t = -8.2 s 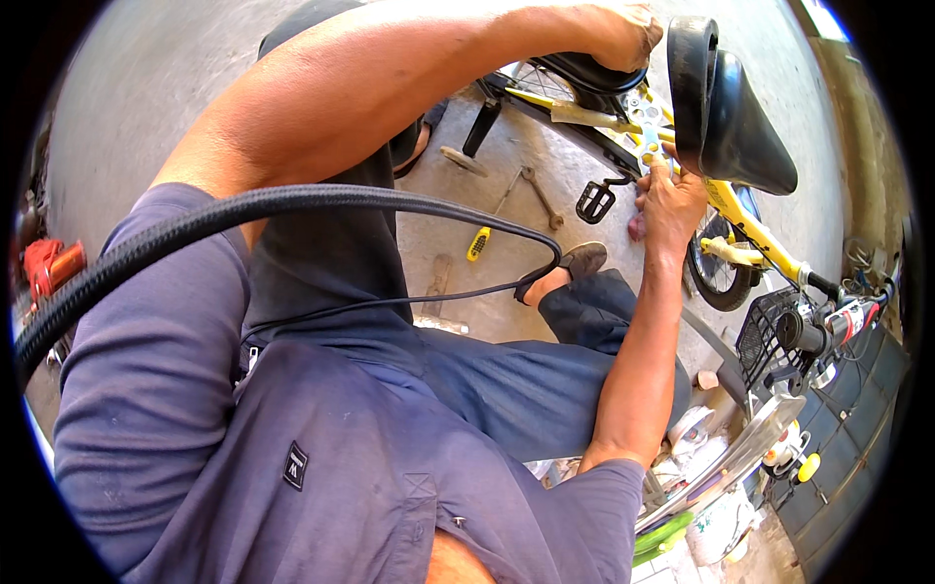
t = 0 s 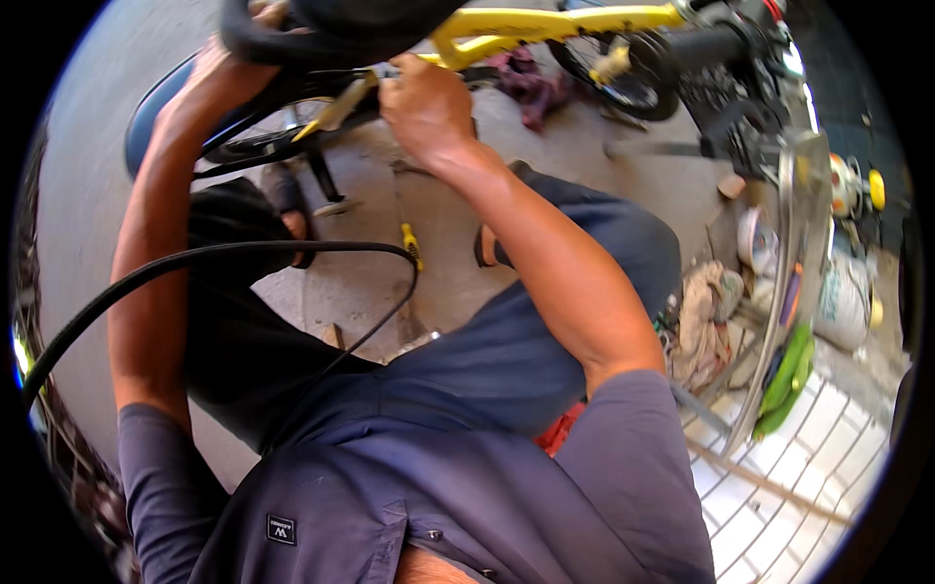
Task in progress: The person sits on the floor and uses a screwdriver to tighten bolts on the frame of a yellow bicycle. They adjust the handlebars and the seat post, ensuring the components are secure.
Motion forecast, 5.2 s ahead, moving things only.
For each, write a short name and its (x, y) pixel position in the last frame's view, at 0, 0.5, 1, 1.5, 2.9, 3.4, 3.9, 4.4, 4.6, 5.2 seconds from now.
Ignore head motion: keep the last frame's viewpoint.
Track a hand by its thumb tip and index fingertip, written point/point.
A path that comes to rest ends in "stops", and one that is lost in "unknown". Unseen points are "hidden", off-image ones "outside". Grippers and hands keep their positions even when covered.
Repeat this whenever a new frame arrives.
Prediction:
flat silver multi-hole wrench: (386, 72) (399, 60) (409, 49) (401, 63) (395, 56) (408, 62) (414, 76) (408, 85) (406, 63) (416, 46)
small yellow bicycle: hidden (468, 35) (464, 40) (449, 48) (454, 40) (469, 37) (477, 40) (469, 42) (459, 41) (471, 37)
right hand: (394, 79)/(401, 77) (413, 62)/(422, 61) (427, 53)/(435, 61) (410, 73)/(416, 64) (417, 69)/(425, 61) (433, 83)/(434, 55) (437, 81)/(454, 64) (424, 79)/(428, 85) (430, 64)/(438, 73) (434, 39)/(447, 41)

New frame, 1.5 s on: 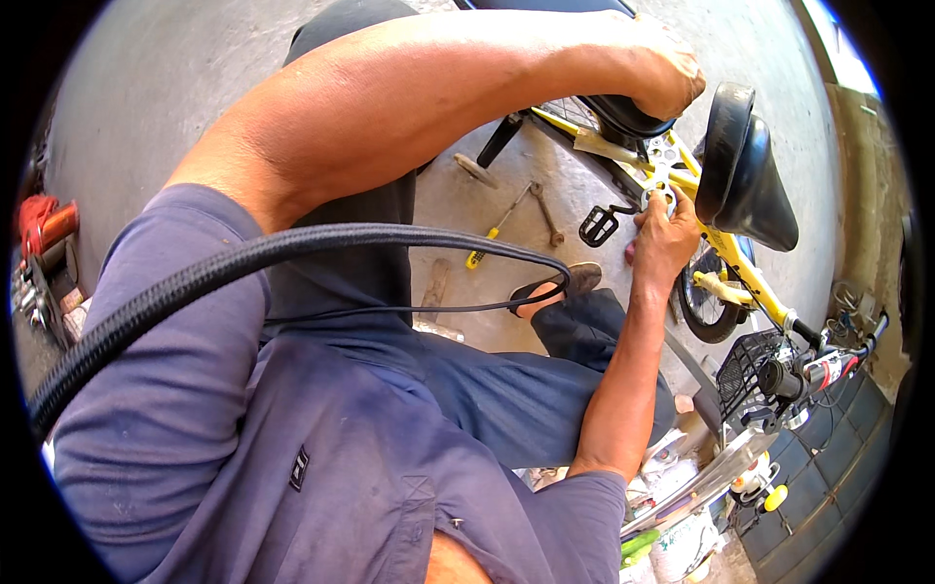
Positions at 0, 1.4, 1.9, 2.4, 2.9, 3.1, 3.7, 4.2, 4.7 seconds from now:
flat silver multi-hole wrench: (660, 174) (668, 170) (676, 192) (667, 202) (656, 199) (665, 181) (676, 175) (664, 175) (676, 177)
small yellow bicycle: (709, 229) (717, 232) (720, 237) (718, 238) (717, 238) (718, 237) (726, 246) (718, 237) (724, 242)
left hand: (673, 104)/(670, 86) (679, 112)/(680, 106) (644, 165)/(677, 153) (650, 141)/(681, 156) (649, 146)/(675, 149) (670, 110)/(684, 104) (675, 105)/(684, 93) (673, 115)/(684, 105) (674, 115)/(688, 104)
right hand: (661, 190)/(664, 184) (671, 199)/(674, 195) (671, 221)/(692, 211) (678, 227)/(689, 224) (670, 212)/(663, 213) (677, 203)/(670, 209) (692, 190)/(691, 196) (676, 197)/(666, 208) (685, 202)/(678, 202)

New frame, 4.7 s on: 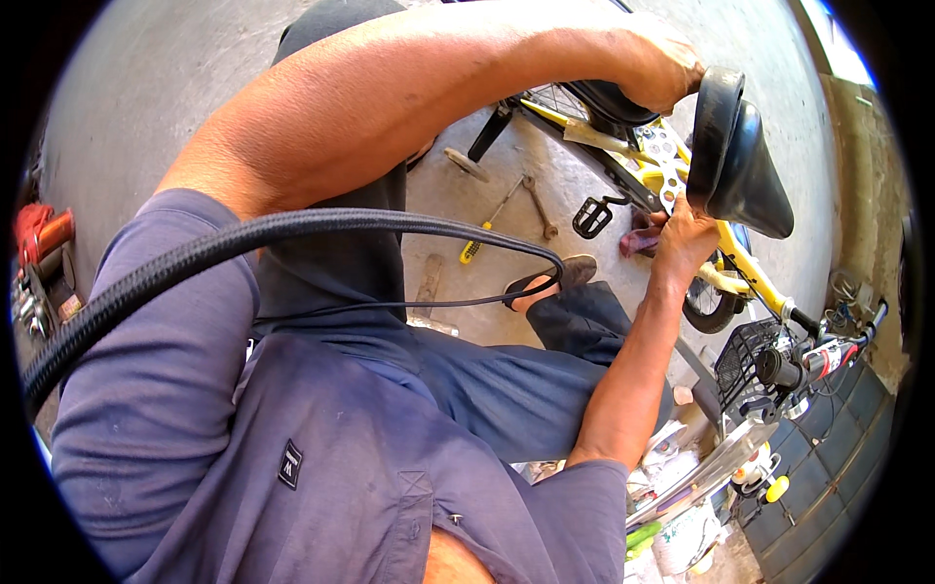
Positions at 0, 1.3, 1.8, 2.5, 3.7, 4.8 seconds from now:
flat silver multi-hole wrench: (668, 166) (665, 169) (687, 213) (716, 279) (633, 249) hidden
small yellow bicycle: (717, 231) (713, 226) (722, 226) (691, 173) (680, 160) (686, 188)
left hand: (663, 103)/(677, 93) (661, 104)/(674, 92) (668, 100)/(673, 92) (632, 146)/(647, 122) (624, 125)/(630, 105) (642, 159)/(633, 140)
right hand: (677, 192)/(671, 191) (657, 189)/(676, 181) (667, 201)/(687, 196) (702, 273)/(707, 267) (623, 249)/(630, 245) (511, 233)/(512, 233)

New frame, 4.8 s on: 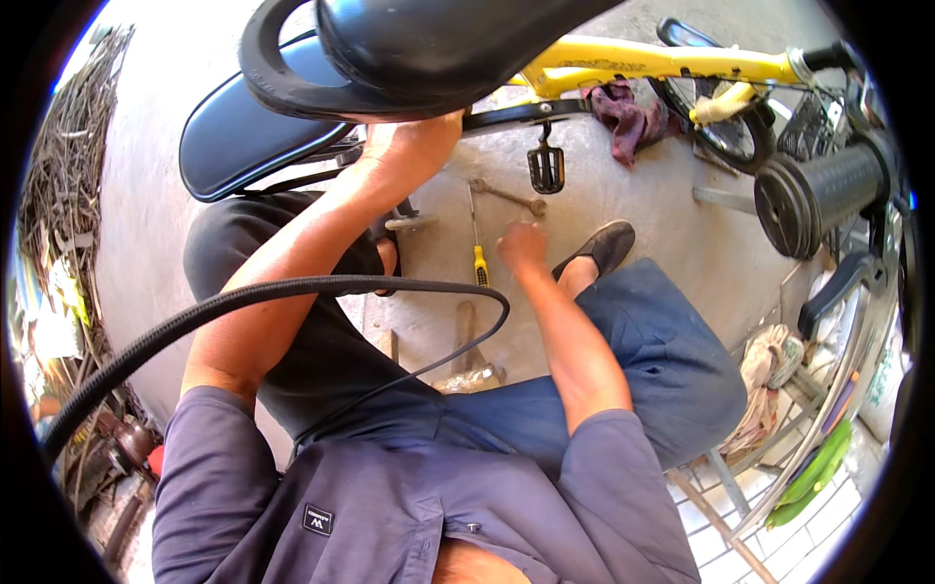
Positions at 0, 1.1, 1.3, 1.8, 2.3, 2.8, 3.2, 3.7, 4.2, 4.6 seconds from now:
yellow-handled screwdriver: (478, 254) (483, 237) (526, 234) (632, 200) (631, 130) (570, 109) (541, 95) (547, 100) (540, 97) (539, 97)
small yellow bicycle: (548, 66) (544, 62) (555, 64) (538, 49) (522, 46) (477, 46) (480, 43) (488, 44) stops
left hand: (467, 99)/(453, 90) (443, 111)/(445, 101) (460, 117)/(450, 94) (440, 101)/(432, 63) (420, 98)/(421, 69) (385, 93)/(387, 74) (389, 88)/(388, 68) (397, 94)/(395, 73) stops
right hand: (508, 238)/(511, 235) (482, 238)/(488, 236) (528, 243)/(532, 230) (643, 197)/(652, 180) (678, 114)/(672, 123) (632, 100)/(603, 111) (587, 87)/(574, 94) (595, 91)/(579, 101) (588, 89)/(572, 97) (586, 95)/(571, 98)

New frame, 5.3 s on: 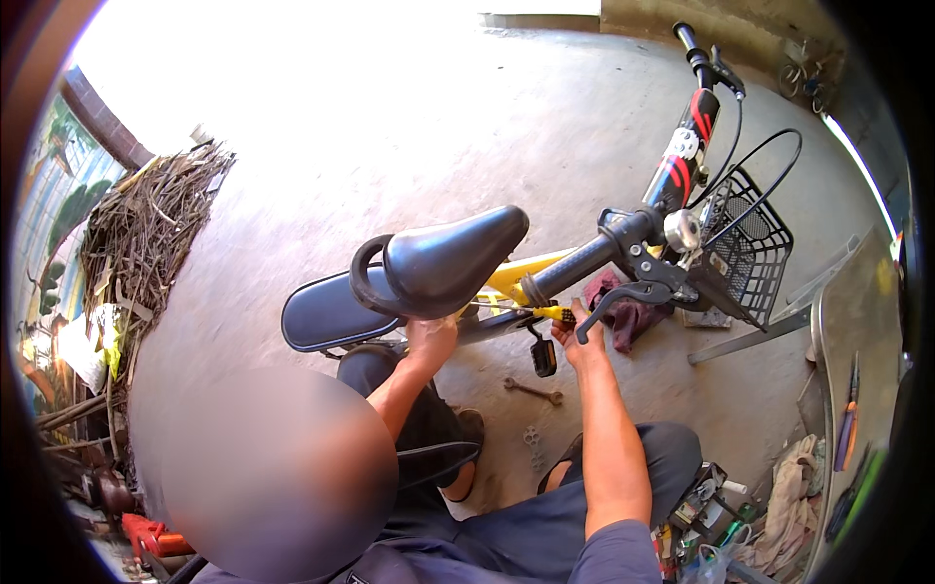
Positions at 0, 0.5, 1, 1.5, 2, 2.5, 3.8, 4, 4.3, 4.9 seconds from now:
yellow-handled screwdriver: (538, 311) (530, 310) (540, 309) (539, 305) (540, 305) (543, 304) (539, 303) (536, 305) (539, 304) (583, 319)
right hand: (576, 296)/(567, 306) (569, 297)/(556, 305) (574, 297)/(563, 306) (575, 294)/(566, 304) (578, 295)/(565, 303) (579, 293)/(570, 303) (579, 293)/(565, 302) (576, 293)/(562, 302) (577, 293)/(564, 301) (595, 270)/(592, 274)

